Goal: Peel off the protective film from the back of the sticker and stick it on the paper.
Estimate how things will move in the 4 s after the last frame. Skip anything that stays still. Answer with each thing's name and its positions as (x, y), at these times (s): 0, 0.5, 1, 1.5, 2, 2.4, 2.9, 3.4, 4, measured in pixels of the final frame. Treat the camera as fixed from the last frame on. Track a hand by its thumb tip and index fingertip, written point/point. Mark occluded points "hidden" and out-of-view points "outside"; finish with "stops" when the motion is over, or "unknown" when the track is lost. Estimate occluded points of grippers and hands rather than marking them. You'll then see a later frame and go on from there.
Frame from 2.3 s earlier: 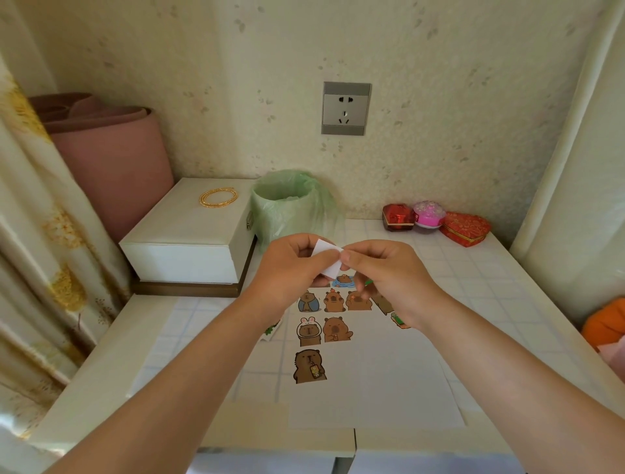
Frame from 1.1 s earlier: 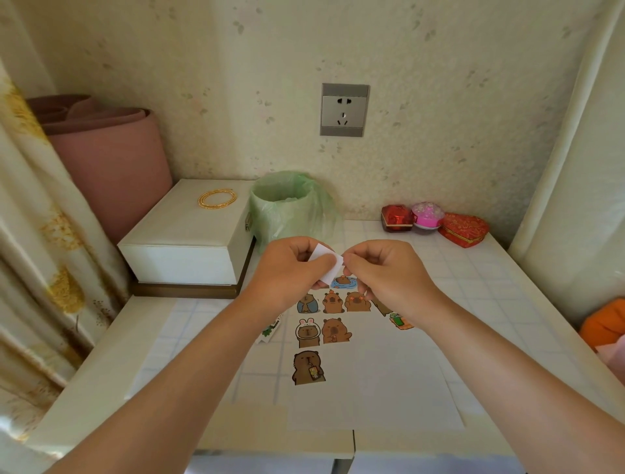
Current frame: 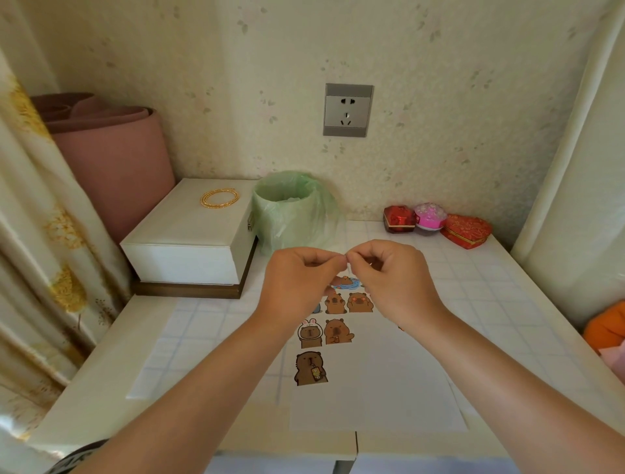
panda sticker: (347, 260) (341, 270) (346, 255) (342, 258) (344, 264) (344, 259) (342, 263) (340, 262) (291, 251)
white sticker backing: hidden hidden hidden hidden (344, 260) (344, 252) (344, 255) (344, 254) (338, 245)
left hand: (343, 258)/(346, 260) (334, 266)/(338, 271) (341, 254)/(348, 260) (340, 259)/(346, 266) (343, 266)/(346, 272) (339, 261)/(346, 267) (337, 270)/(341, 275) (337, 263)/(340, 270) (270, 250)/(276, 256)
right hand: (352, 253)/(345, 262) (345, 261)/(336, 269) (355, 247)/(347, 255) (351, 255)/(343, 263) (351, 262)/(343, 268) (352, 256)/(344, 265) (347, 267)/(343, 279) (351, 258)/(343, 266) (362, 242)/(353, 248)

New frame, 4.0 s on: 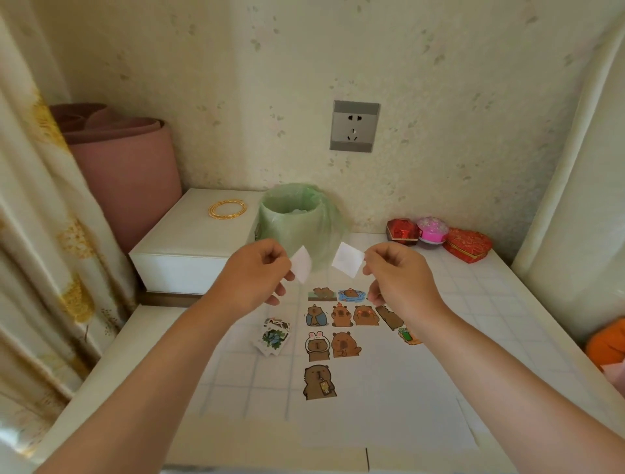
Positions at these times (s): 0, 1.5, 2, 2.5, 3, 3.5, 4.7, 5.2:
panda sticker: (301, 264) (225, 217) (248, 225) (325, 266) (364, 292) (372, 306) (351, 373) (351, 375)
white sticker backing: (348, 259) (270, 214) hidden hidden hidden hidden hidden hidden
left hand: (280, 262)/(287, 269) (220, 225)/(227, 240) (237, 230)/(234, 242) (295, 251)/(304, 259) (350, 278)/(354, 280) (355, 293)/(358, 296) (339, 409)/(339, 336) (339, 408)/(348, 338)
right hand: (371, 256)/(362, 262) (281, 209)/(281, 215) (277, 202)/(266, 195) (339, 261)/(333, 260) (370, 288)/(366, 283) (382, 294)/(380, 296) (349, 360)/(355, 362) (349, 363)/(354, 363)

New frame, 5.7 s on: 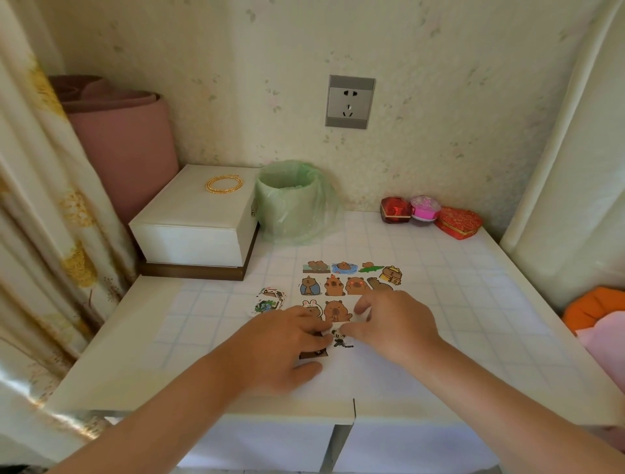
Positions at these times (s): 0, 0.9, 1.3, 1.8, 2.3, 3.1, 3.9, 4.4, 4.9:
blue and green sticker: (267, 306) (267, 306) (267, 306) (267, 306) (267, 306) (267, 306) (267, 305) (266, 305) (250, 286)
left hand: (319, 364)/(331, 345) (320, 366)/(332, 353) (313, 340)/(328, 317) (338, 371)/(343, 327) (349, 374)/(355, 336) (344, 374)/(359, 343) (297, 308)/(302, 286) (270, 313)/(262, 290) (245, 293)/(245, 289)
right hand: (340, 322)/(356, 311) (366, 360)/(345, 340) (364, 360)/(345, 345) (369, 333)/(360, 326) (347, 313)/(348, 316) (369, 341)/(350, 330) (344, 326)/(334, 321) (284, 303)/(276, 287) (265, 299)/(262, 292)

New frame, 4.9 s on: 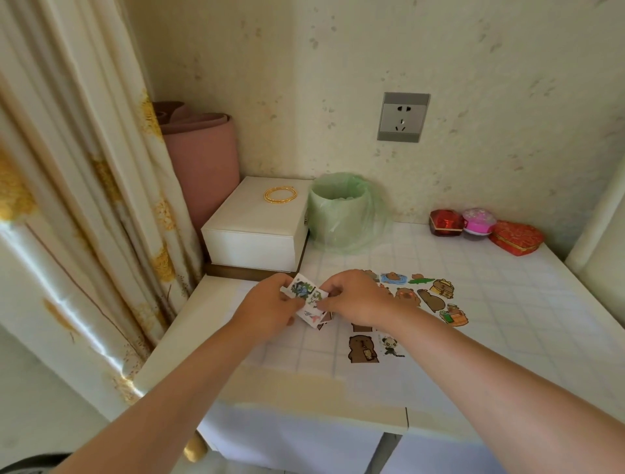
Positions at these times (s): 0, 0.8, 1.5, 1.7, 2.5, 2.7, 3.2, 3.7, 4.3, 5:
blue and green sticker: (304, 290) (325, 283) (395, 273) (406, 272) (400, 268) (402, 269) (403, 272) (402, 273) (402, 267) (408, 262)
left hand: (300, 297)/(300, 293) (323, 279)/(324, 277) (398, 262)/(395, 264) (407, 258)/(405, 264) (398, 254)/(401, 259) (404, 254)/(407, 258) (403, 258)/(406, 261) (402, 259)/(408, 265) (404, 254)/(403, 251) (401, 262)/(406, 267)
right hand: (317, 303)/(314, 297) (340, 268)/(331, 271) (405, 264)/(404, 266) (414, 261)/(413, 265) (412, 253)/(406, 266) (415, 257)/(409, 267) (414, 259)/(409, 269) (416, 263)/(410, 278) (417, 256)/(410, 270) (409, 256)/(400, 265)

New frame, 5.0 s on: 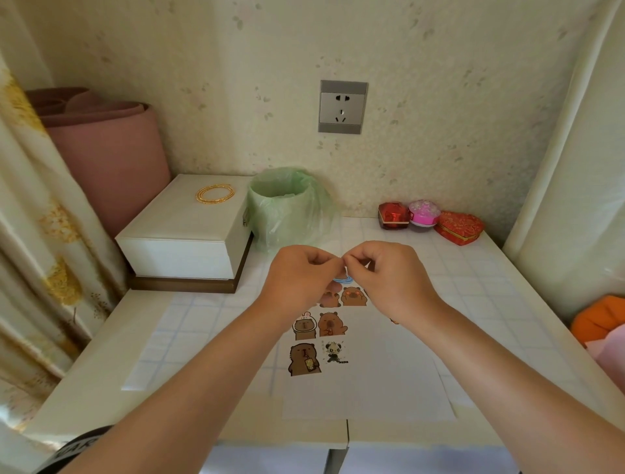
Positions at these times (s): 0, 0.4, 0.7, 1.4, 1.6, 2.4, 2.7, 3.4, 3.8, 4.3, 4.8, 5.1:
white sticker backing: hidden (344, 261) (334, 242) hidden hidden hidden hidden hidden hidden hidden hidden hidden
blue and green sticker: (344, 264) (339, 259) (313, 242) (243, 225) (242, 227) (290, 288) (303, 296) (311, 349) (315, 388) (308, 401) stops
left hand: (339, 263)/(344, 268) (333, 261)/(337, 267) (297, 247)/(301, 255) (226, 233)/(237, 238) (227, 235)/(236, 241) (282, 288)/(285, 298) (285, 293)/(290, 300) (291, 348)/(299, 355) (296, 394)/(306, 342) (296, 408)/(306, 345) (300, 389)/(306, 354) (294, 391)/(309, 382)
right hand: (347, 256)/(339, 266) (350, 252)/(341, 262) (354, 240)/(344, 247) (294, 179)/(299, 191) (292, 180)/(288, 187) (299, 283)/(298, 287) (317, 297)/(315, 300) (331, 337)/(327, 346) (324, 374)/(329, 378) (308, 384)/(316, 393) (310, 381)/(318, 383) (305, 377)/(329, 364)

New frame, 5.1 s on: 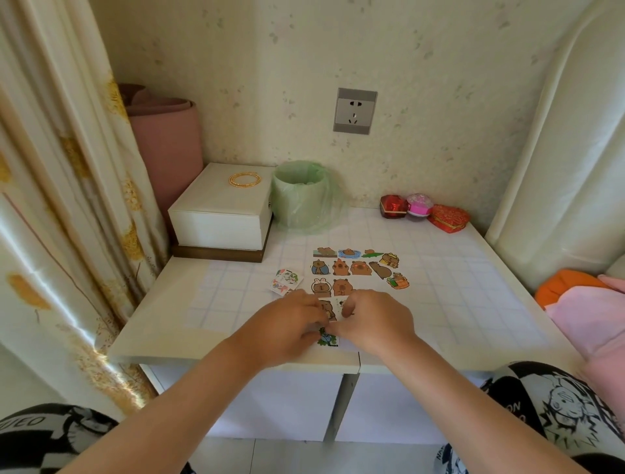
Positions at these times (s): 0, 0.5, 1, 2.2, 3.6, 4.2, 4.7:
left hand: (318, 330)/(328, 326) (316, 352)/(322, 336) (323, 373)/(339, 342) (315, 359)/(326, 331) (305, 306)/(309, 309) (291, 279)/(292, 254) (288, 273)/(292, 259)
right hand: (326, 321)/(344, 313) (349, 337)/(337, 334) (348, 336)/(341, 339) (356, 350)/(329, 341) (336, 319)/(324, 321) (285, 282)/(307, 283) (296, 281)/(298, 268)

